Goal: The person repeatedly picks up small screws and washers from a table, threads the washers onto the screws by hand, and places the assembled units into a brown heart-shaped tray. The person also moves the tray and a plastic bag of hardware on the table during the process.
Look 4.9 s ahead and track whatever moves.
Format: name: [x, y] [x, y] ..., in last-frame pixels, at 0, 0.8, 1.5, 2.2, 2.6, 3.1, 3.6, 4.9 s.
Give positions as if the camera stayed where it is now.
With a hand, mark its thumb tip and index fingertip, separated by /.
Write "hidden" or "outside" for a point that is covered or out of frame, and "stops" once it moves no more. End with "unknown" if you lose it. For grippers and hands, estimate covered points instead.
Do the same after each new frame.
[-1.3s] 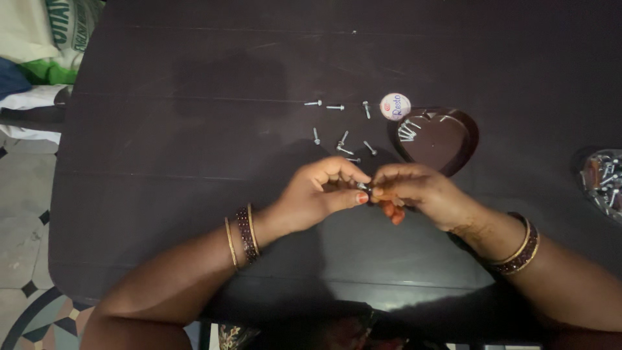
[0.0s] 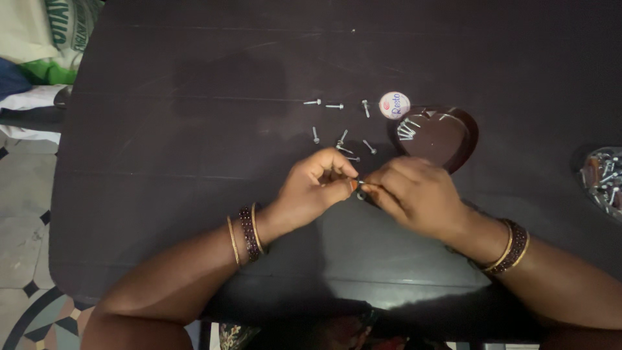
silver hex-head screw: [361, 182] [360, 181] [362, 185] [366, 185] [387, 154] [412, 118] stops
black washer: [357, 183] [357, 182] hidden hidden hidden [370, 175] stops
left hand: [352, 186]/[353, 176] [354, 186]/[354, 176] [354, 185]/[355, 180] [357, 188]/[360, 156] [360, 191]/[363, 165] [352, 177]/[354, 158] [346, 168]/[348, 156] [320, 147]/[329, 124]
right hand: [367, 193]/[373, 183] [365, 192]/[368, 183] [366, 195]/[367, 185] [363, 195]/[368, 183] [366, 197]/[365, 183] [429, 120]/[423, 115] [433, 124]/[427, 118] [375, 193]/[352, 169]

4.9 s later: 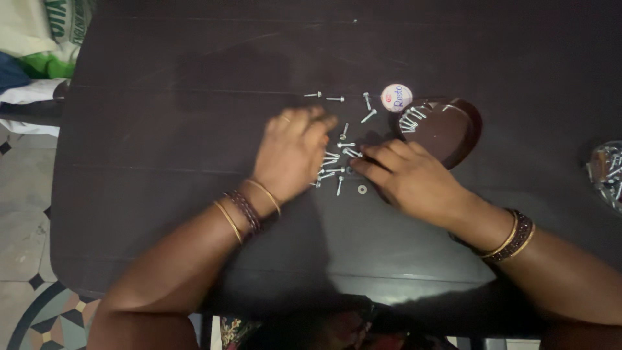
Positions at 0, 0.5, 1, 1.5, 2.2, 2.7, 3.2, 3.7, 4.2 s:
silver hex-head screw: [313, 94] [318, 97] [340, 141] [367, 176] [402, 133] [423, 108] stops
silver hex-head screw: [346, 146] [346, 146] [346, 146] [346, 146] [346, 146] [346, 146] [340, 146] [335, 146] [369, 176]
left hand: [322, 140]/[332, 118] [319, 128]/[324, 102] [330, 147]/[336, 148] [360, 178]/[366, 150] [316, 124]/[324, 110] [319, 128]/[329, 120] [343, 159]/[353, 134] [334, 154]/[340, 144] [360, 185]/[357, 178]
right hand: [377, 187]/[354, 162] [374, 184]/[356, 162] [368, 177]/[361, 158] [367, 188]/[367, 171] [442, 118]/[448, 114] [434, 113]/[438, 106] [408, 137]/[408, 127] [375, 180]/[376, 161] [370, 179]/[365, 176]

